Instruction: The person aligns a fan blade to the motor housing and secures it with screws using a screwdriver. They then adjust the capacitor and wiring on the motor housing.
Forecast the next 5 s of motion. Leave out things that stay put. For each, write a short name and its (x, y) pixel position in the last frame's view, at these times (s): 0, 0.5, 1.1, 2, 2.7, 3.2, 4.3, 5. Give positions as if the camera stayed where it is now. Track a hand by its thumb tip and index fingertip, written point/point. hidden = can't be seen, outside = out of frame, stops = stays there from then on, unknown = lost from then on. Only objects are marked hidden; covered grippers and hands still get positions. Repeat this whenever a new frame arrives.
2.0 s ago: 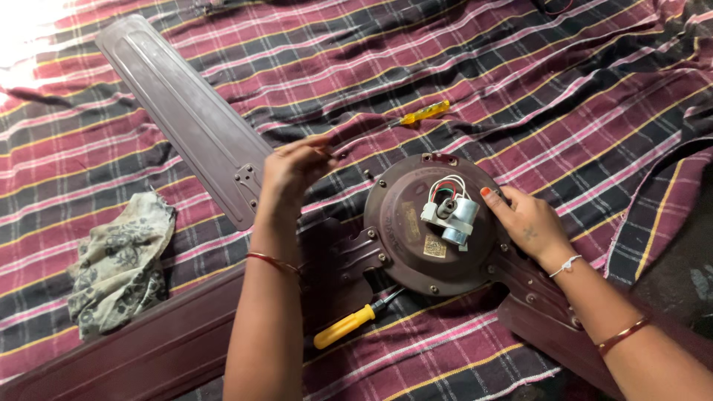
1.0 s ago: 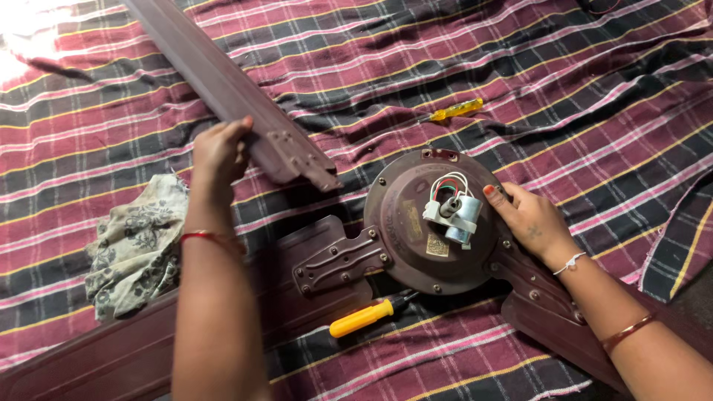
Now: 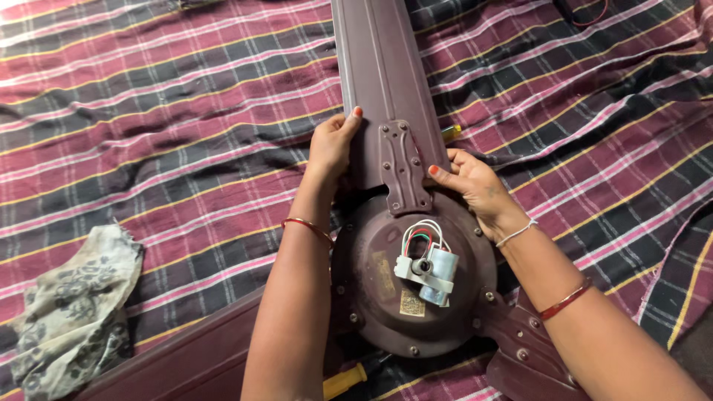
maroon fan blade with bracket: (382, 89) (398, 95) (409, 98) (408, 100) (407, 101) (408, 101) (407, 103) (413, 105)
small metal screw: hidden hidden (340, 169) hidden hidden (387, 192) hidden hidden
left hand: (359, 110)/(361, 133) (325, 112)/(328, 110) (340, 181)/(341, 151) (338, 164)/(345, 168) (364, 179)/(362, 167) (386, 201)/(387, 182) (396, 203)/(397, 191) (388, 203)/(389, 189)

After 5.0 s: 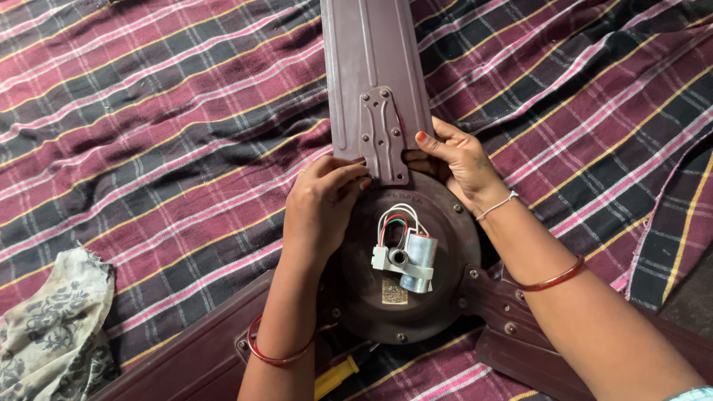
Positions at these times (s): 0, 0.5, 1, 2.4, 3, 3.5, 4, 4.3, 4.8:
left hand: (365, 184)/(365, 170) (364, 191)/(377, 170) (380, 183)/(375, 172) (371, 187)/(375, 167) (377, 184)/(374, 168) (375, 183)/(370, 173) (379, 184)/(368, 168) stops

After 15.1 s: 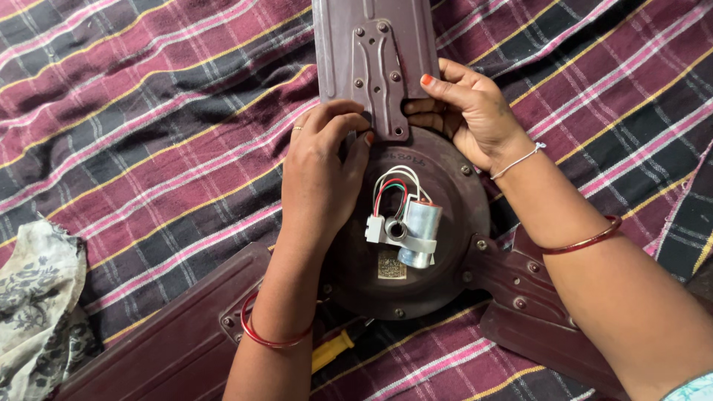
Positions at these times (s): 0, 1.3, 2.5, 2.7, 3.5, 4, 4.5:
maroon fan blade with bracket: (374, 48) (373, 45) (376, 47) (374, 49) (378, 47) (373, 18) (358, 10)
left hand: (368, 139)/(364, 128) (371, 134)/(358, 129) (371, 135)/(357, 126) (371, 134)/(356, 129) (231, 105)/(214, 83) (276, 127)/(278, 110) (337, 140)/(332, 142)
right hand: (428, 77)/(413, 71) (427, 76)/(413, 70) (428, 75)/(416, 67) (427, 75)/(414, 67) (433, 77)/(420, 68) (431, 78)/(416, 70) (457, 56)/(413, 67)

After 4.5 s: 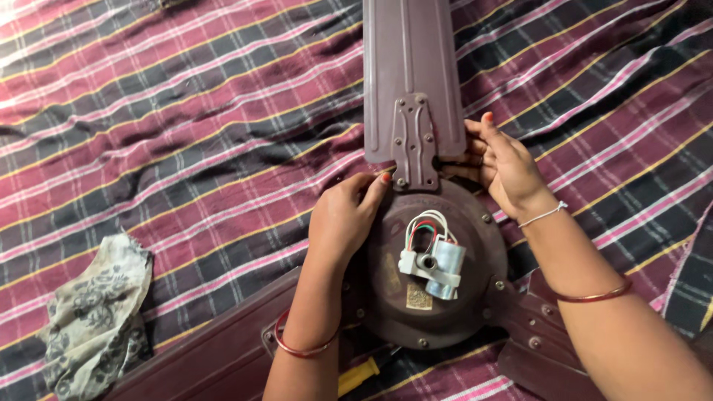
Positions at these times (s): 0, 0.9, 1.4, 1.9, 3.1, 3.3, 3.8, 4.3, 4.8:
left hand: (386, 177)/(378, 179) (355, 174)/(337, 168) (350, 176)/(331, 160) (336, 147)/(328, 149) (425, 182)/(427, 179) (426, 181)/(428, 178) (433, 181)/(435, 175) (437, 179)/(421, 178) (418, 184)/(431, 173)
right hand: (491, 118)/(452, 124) (492, 118)/(456, 126) (490, 121)/(454, 128) (486, 122)/(453, 129) (477, 124)/(448, 130) (475, 124)/(448, 130) stops

